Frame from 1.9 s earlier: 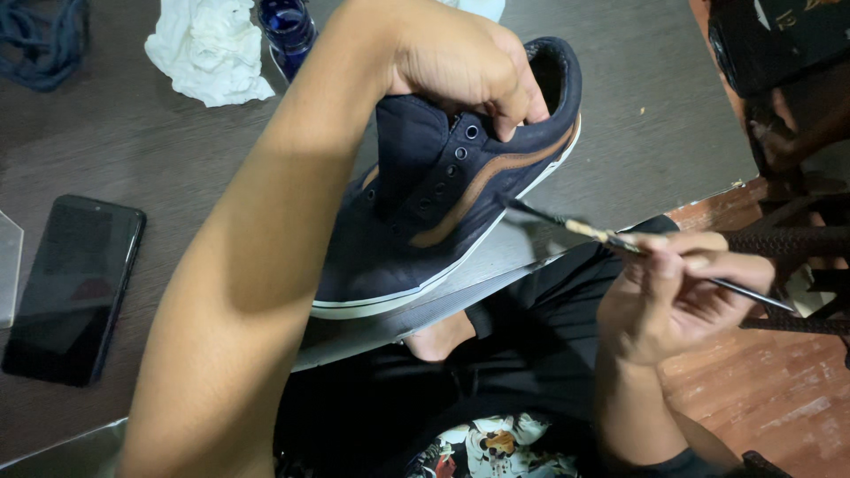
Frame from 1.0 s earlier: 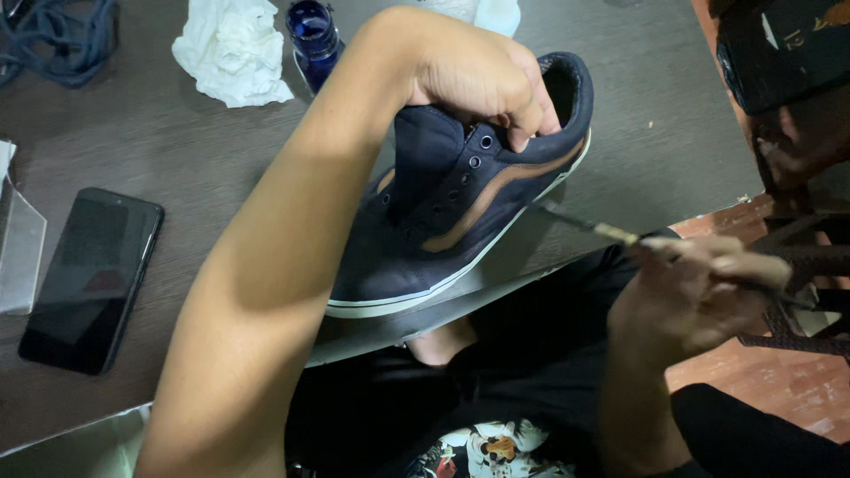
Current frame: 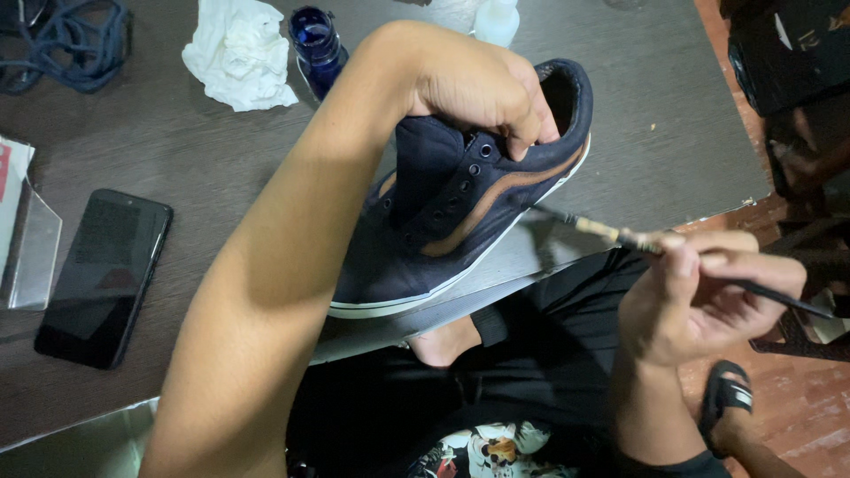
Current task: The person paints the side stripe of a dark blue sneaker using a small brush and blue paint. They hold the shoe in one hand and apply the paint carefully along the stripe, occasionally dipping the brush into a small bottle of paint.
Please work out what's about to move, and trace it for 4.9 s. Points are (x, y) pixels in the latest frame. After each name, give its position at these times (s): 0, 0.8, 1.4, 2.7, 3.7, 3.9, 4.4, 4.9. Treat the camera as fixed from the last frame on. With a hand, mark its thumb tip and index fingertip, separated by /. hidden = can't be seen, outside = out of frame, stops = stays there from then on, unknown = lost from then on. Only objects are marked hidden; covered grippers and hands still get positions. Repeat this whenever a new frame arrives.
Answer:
dark blue sneaker with brown stripe: (460, 203) (457, 211) (475, 263) (472, 184) stops
thin black paintbrush: (671, 252) (729, 268) (785, 248) (765, 204) (639, 264) (566, 256) (493, 240) (558, 221)
dark blue paint bottle: (320, 50) (320, 50) (320, 50) (320, 50) (352, 94) (362, 105) (368, 114) (369, 111)
left hand: (510, 153)/(511, 148) (525, 180)/(533, 189) (537, 194)/(541, 176) (408, 304)/(295, 197) (357, 75)/(344, 30) (358, 77)/(354, 38) (366, 75)/(375, 53) (369, 68)/(371, 48)
right hand: (684, 248)/(717, 268) (797, 274)/(802, 291) (832, 260)/(842, 272) (739, 230)/(786, 201) (728, 358)/(726, 298) (613, 292)/(604, 318) (486, 257)/(472, 245) (546, 216)/(586, 228)

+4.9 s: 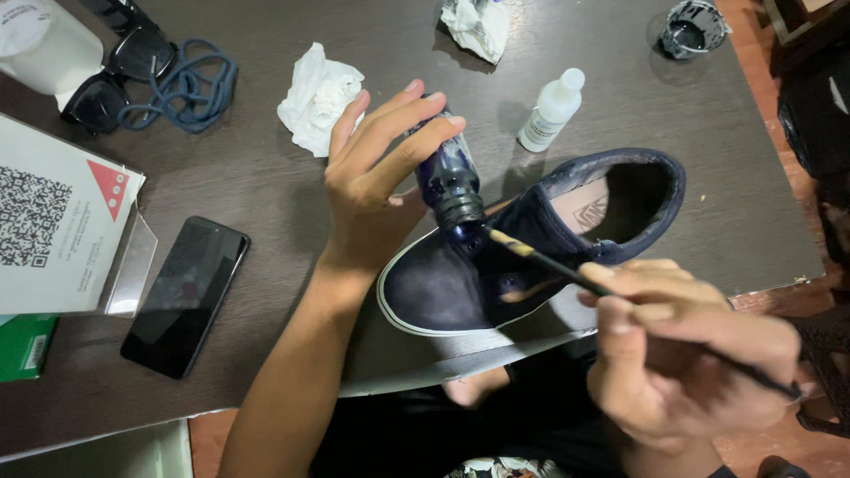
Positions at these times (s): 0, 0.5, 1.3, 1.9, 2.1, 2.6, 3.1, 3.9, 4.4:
dark blue sneaker with brown stripe: (531, 244) (531, 244) (531, 244) (531, 244) (531, 244) (540, 240) (541, 240) (540, 217) (548, 223)
thin black paintbrush: (624, 303) (673, 260) (804, 313) (787, 311) (777, 308) (761, 312) (773, 295) (774, 279) (748, 269)
dark blue paint bottle: (449, 181) (432, 163) (389, 112) stops
small white plastic bottle: (551, 112) (551, 112) (551, 112) (551, 112) (551, 112) (551, 112) (551, 112) (551, 112) (506, 83)
left hand: (452, 142)/(458, 128) (446, 161)/(435, 114) (426, 146)/(385, 137) (388, 148)/(330, 70) (419, 251)/(454, 239) (563, 293)/(523, 272) (565, 273)/(518, 302) (529, 199)/(510, 207) (562, 209)/(541, 215)
right hand: (611, 296)/(652, 314) (730, 259)/(760, 274) outside/(846, 329) (841, 316)/(837, 304) (832, 307)/(830, 295) (805, 314)/(811, 300) (796, 301)/(819, 298) (801, 292)/(824, 303) (772, 276)/(813, 265)

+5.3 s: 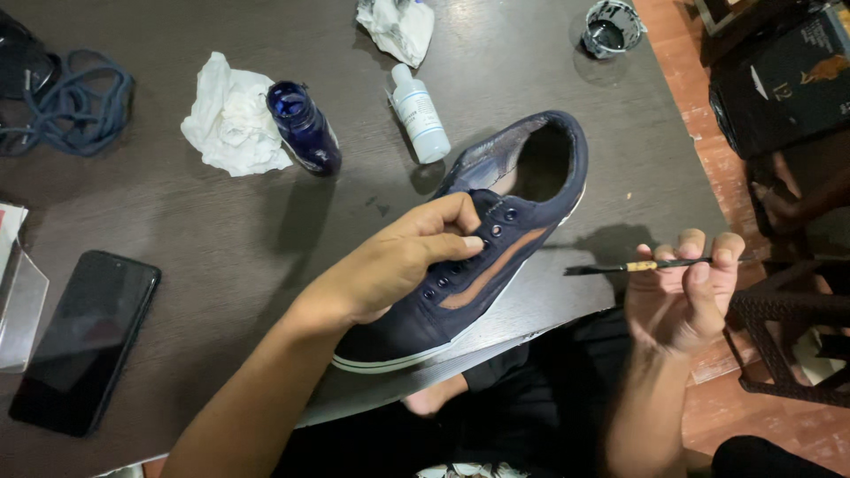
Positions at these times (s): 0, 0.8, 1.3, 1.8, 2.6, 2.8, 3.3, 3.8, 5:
thin black paintbrush: (657, 264) (653, 265) (653, 269) (653, 263) (659, 267) (658, 264) (658, 266) (664, 268) (674, 266)
right hand: (694, 269)/(716, 261) (697, 265)/(713, 259) (691, 275)/(721, 271) (687, 267)/(720, 261) (687, 271)/(723, 267) (681, 265)/(720, 267) (679, 264)/(721, 269) (680, 270)/(723, 274) (698, 271)/(739, 275)

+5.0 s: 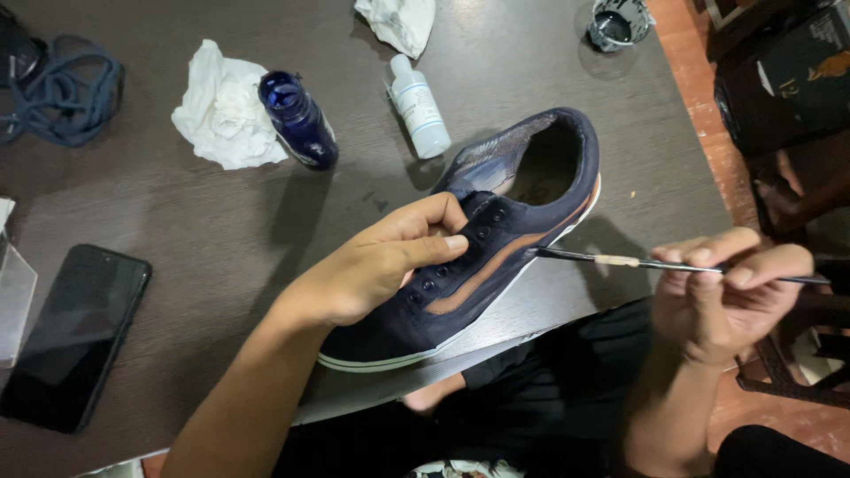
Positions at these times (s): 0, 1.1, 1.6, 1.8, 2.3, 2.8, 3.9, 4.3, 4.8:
thin black paintbrush: (677, 267) (662, 291) (668, 295) (667, 314) (670, 304) (688, 295) (667, 297) (703, 289) (631, 342)
right hand: (702, 272)/(744, 277) (683, 297)/(731, 300) (699, 299)/(742, 310) (682, 318)/(735, 328) (701, 313)/(747, 320) (730, 304)/(770, 313) (696, 303)/(738, 307) (733, 300)/(768, 314) (657, 372)/(691, 391)

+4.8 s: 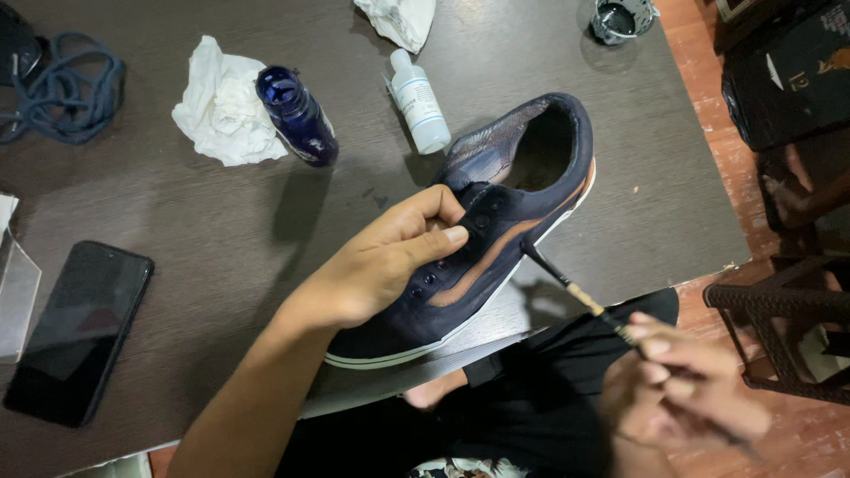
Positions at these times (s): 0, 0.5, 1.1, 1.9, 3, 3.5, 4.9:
thin black paintbrush: (630, 339) (569, 388) (602, 370) (611, 373) (636, 359) (668, 354) (695, 324)
right hand: (655, 370)/(691, 389) (599, 426)/(593, 440) (621, 399)/(653, 420) (640, 400)/(678, 414) (649, 403)/(689, 389) (682, 388)/(722, 387) (735, 337)/(776, 352)

